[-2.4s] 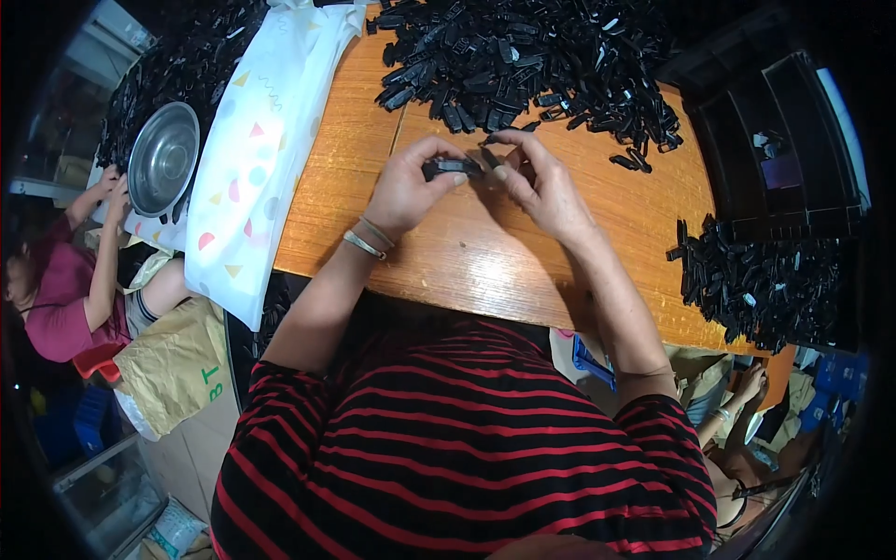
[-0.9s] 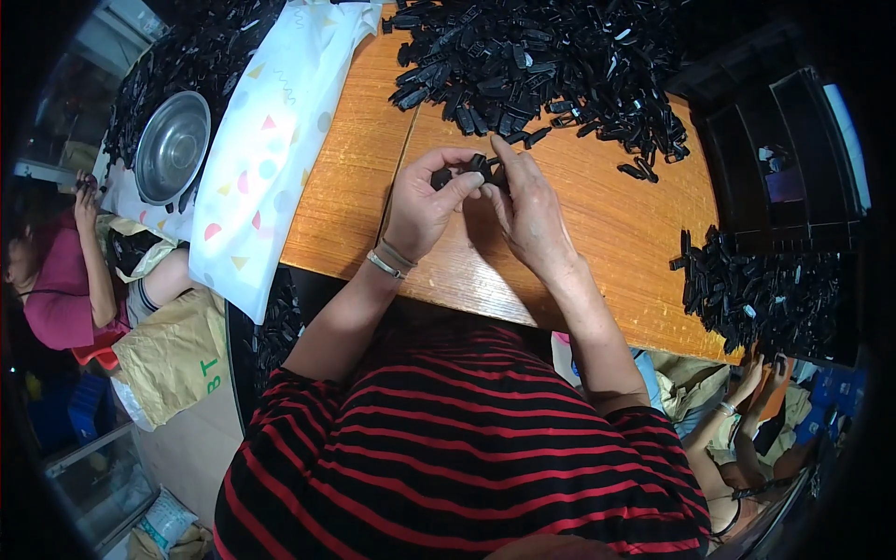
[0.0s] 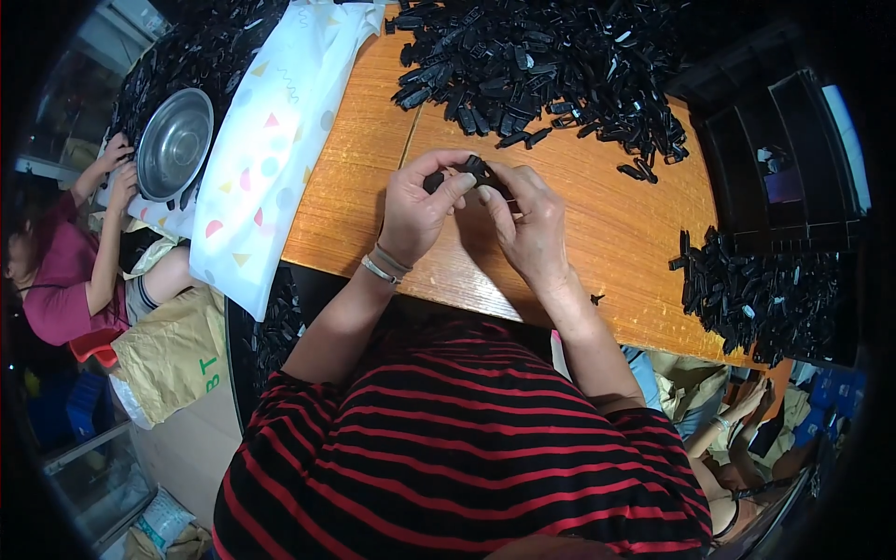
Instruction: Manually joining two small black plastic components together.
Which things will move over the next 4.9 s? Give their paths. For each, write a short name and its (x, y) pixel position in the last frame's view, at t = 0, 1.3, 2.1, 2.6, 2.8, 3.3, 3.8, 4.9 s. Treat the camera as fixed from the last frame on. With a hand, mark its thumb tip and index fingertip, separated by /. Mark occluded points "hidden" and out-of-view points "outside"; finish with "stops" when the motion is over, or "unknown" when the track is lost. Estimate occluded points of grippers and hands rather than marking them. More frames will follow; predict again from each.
black plastic clip body: hidden hidden (440, 159) (448, 164) (446, 160) (445, 171) (456, 214) hidden
black plastic clip frame: hidden (463, 178) (466, 174) (462, 162) (469, 163) (460, 178) (461, 216) hidden
black plastic clip frame: hidden (512, 139) (512, 139) (512, 139) (512, 139) (512, 139) (512, 139) (507, 176)
left hand: (469, 180)/(471, 159) (376, 159)/(371, 146) (429, 151)/(431, 143) (448, 179)/(451, 157) (447, 175)/(450, 153) (443, 182)/(447, 160) (449, 191)/(461, 200) (461, 123)/(468, 115)
right hand: (487, 188)/(487, 164) (452, 191)/(470, 180) (465, 181)/(474, 163) (462, 175)/(472, 161) (469, 177)/(477, 161) (457, 190)/(464, 176) (438, 221)/(457, 190) (509, 182)/(520, 167)

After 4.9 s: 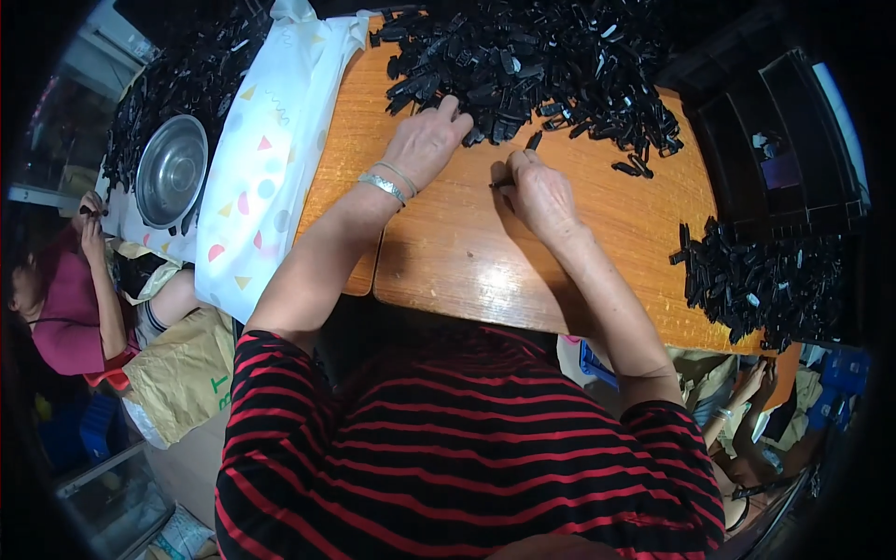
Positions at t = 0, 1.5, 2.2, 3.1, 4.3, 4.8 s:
black plastic clip body: (469, 136) (457, 184) (343, 261) hidden hidden hidden
black plastic clip frame: (501, 183) (474, 190) (346, 263) hidden hidden hidden
left hand: (453, 133)/(460, 124) (469, 186)/(473, 173) (348, 233)/(353, 257) (752, 450)/(750, 430) (738, 470)/(732, 458) (457, 138)/(454, 133)
right hand: (505, 188)/(515, 173) (467, 200)/(479, 177) (478, 212)/(484, 193) (277, 406)/(246, 394) (307, 396)/(310, 385) (443, 258)/(449, 262)

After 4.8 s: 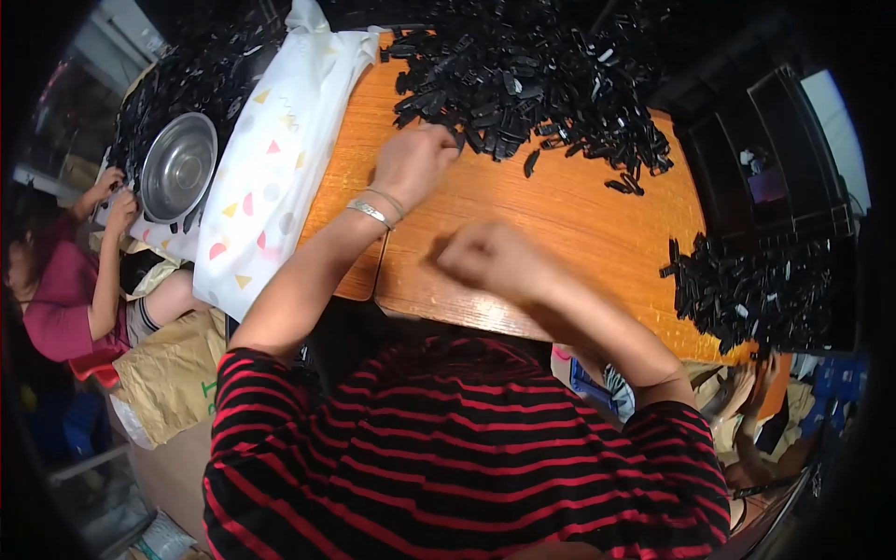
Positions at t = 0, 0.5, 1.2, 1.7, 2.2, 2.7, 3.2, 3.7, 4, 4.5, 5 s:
black plastic clip body: hidden hidden (487, 170) (503, 184) (499, 179) (494, 210) (489, 197) (484, 185) (482, 178) (482, 184) hidden
black plastic clip frame: (531, 162) (531, 154) (528, 170) (525, 184) (511, 187) (499, 214) (492, 200) (486, 188) (482, 181) (483, 187) hidden
black plastic clip body: hidden hidden hidden hidden hidden hidden hidden hidden (509, 180) (514, 176) (507, 203)
black plastic clip frame: hidden hidden hidden (620, 187) (620, 187) (620, 187) (620, 187) (590, 182) (547, 187) (531, 186) (520, 208)
left hand: (461, 152)/(457, 147) (474, 147)/(458, 143) (485, 171)/(473, 165) (502, 187)/(503, 173) (497, 188)/(501, 173) (497, 190)/(507, 198) (489, 154)/(482, 169) (501, 160)/(482, 159) (509, 177)/(507, 171) (510, 185)/(512, 169) (506, 188)/(515, 197)
right hand: (444, 266)/(450, 270) (522, 161)/(534, 154) (514, 204)/(522, 199) (525, 194)/(532, 187) (510, 196)/(516, 183) (484, 219)/(505, 189) (579, 198)/(587, 187) (578, 198)/(592, 196) (536, 196)/(542, 184) (522, 194)/(528, 176) (493, 212)/(518, 181)

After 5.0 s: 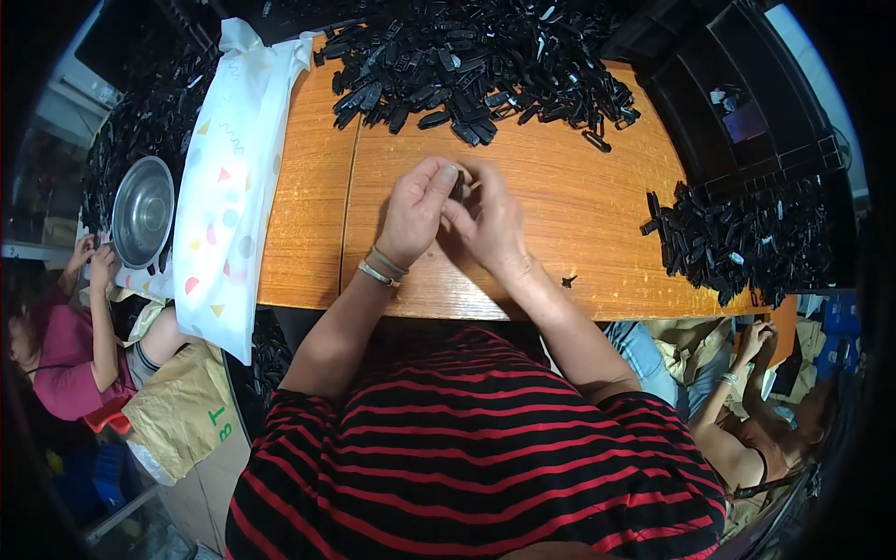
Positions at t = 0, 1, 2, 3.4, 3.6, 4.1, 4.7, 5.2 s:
black plastic clip body: hidden hidden (437, 138) (458, 168) (454, 175) (469, 206) hidden hidden
black plastic clip frame: (596, 141) (593, 135) (492, 204) (472, 173) (468, 183) (477, 208) hidden hidden
left hand: (453, 170)/(466, 178) (302, 372)/(293, 353) (432, 140)/(427, 133) (454, 176)/(458, 154) (454, 187)/(462, 166) (468, 181)/(479, 196) (457, 137)/(477, 117) (432, 176)/(439, 166)
right hand: (446, 197)/(466, 161) (589, 148)/(594, 132) (496, 211)/(504, 197) (474, 184)/(476, 166) (462, 195)/(468, 175) (454, 214)/(465, 188) (565, 124)/(562, 99) (529, 168)/(526, 150)

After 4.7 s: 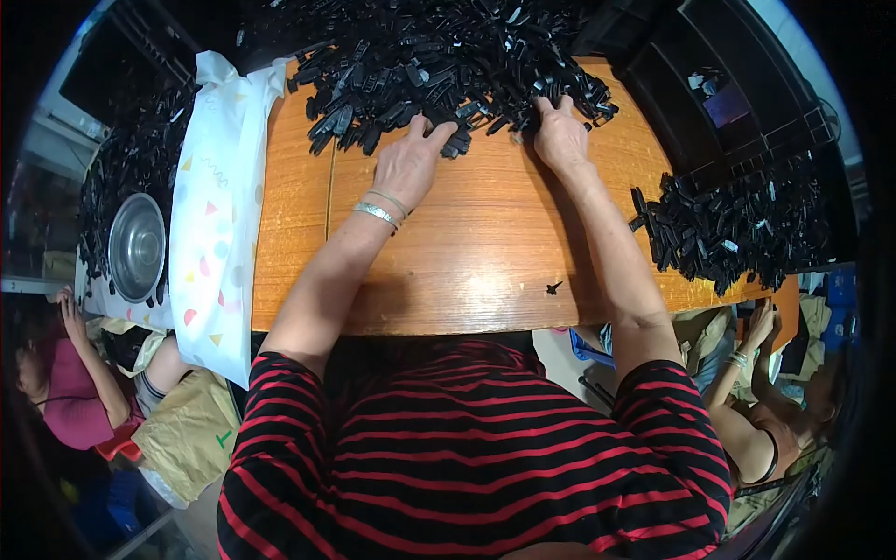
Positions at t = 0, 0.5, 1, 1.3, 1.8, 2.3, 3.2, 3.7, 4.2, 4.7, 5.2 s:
black plastic clip body: hidden (428, 188) (433, 194) (425, 196) (423, 203) (429, 203) (411, 257) (405, 250) (400, 244) stops
black plastic clip frame: hidden (489, 194) (490, 199) (499, 217) (477, 214) (443, 204) (416, 259) (410, 253) (404, 247) stops
black plastic clip body: hidden hidden (388, 179) (388, 179) (388, 179) (388, 179) (388, 179) (394, 183) (395, 192) (412, 197) (415, 199)
black plastic clip frame: hidden (477, 182) (475, 191) (469, 177) (469, 177) (469, 177) (469, 177) (470, 172) (478, 177) (457, 180) (433, 204)
left hand: (433, 151)/(450, 129) (409, 193)/(415, 183) (430, 202)/(425, 193) (427, 201)/(422, 188) (417, 210)/(421, 198) (425, 217)/(427, 196) (402, 233)/(414, 252) (395, 190)/(398, 171) (405, 199)/(400, 186) (414, 196)/(418, 186) (415, 205)/(419, 188)
right hand: (542, 125)/(537, 100) (507, 176)/(502, 157) (488, 205)/(495, 178) (492, 218)/(497, 198) (486, 224)/(483, 206) (448, 217)/(451, 197) (396, 272)/(409, 247) (458, 176)/(476, 167) (487, 187)/(495, 173) (460, 196)/(469, 179) (435, 214)/(442, 200)

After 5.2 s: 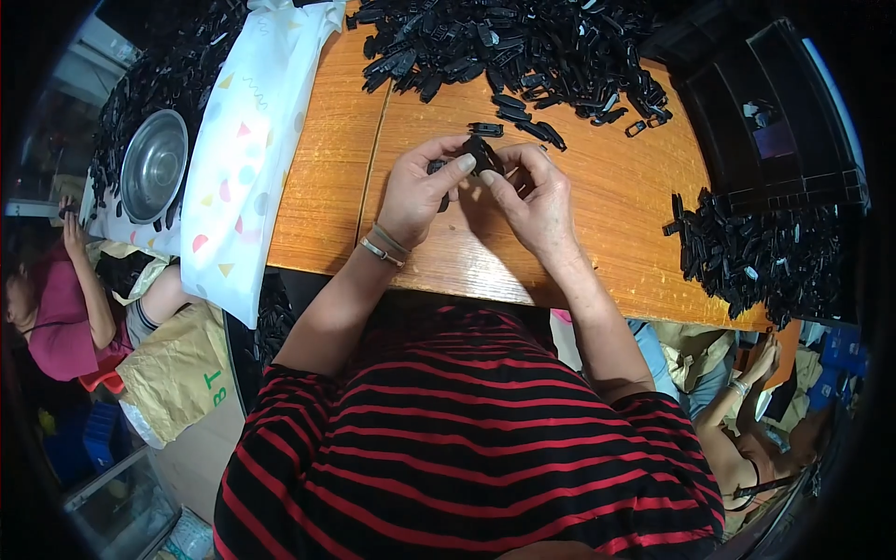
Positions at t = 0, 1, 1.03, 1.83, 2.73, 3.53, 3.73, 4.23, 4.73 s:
black plastic clip body: (476, 151) (467, 209) (465, 212) hidden hidden hidden hidden hidden hidden
black plastic clip frame: (491, 161) (474, 213) (472, 216) hidden hidden hidden hidden hidden hidden
black plastic clip body: (486, 129) (486, 129) (486, 129) (486, 129) (500, 152) (494, 146) (497, 143) (486, 159) (489, 182)
black plastic clip frame: hidden (533, 159) (533, 159) (537, 158) (522, 152) (522, 141) (515, 144) (500, 166) (498, 181)
left hand: (470, 159)/(474, 144) (464, 193)/(475, 198) (459, 195)/(469, 203) (383, 251)/(380, 242) (497, 166)/(496, 136) (487, 149)/(491, 138) (492, 153)/(494, 136) (485, 162)/(492, 151) (490, 153)/(497, 175)
right hand: (488, 173)/(497, 161) (449, 218)/(459, 178) (445, 221)/(454, 180) (543, 173)/(531, 156) (507, 161)/(521, 140) (514, 162)/(520, 142) (509, 163)/(517, 143) (485, 180)/(498, 160) (470, 189)/(488, 168)

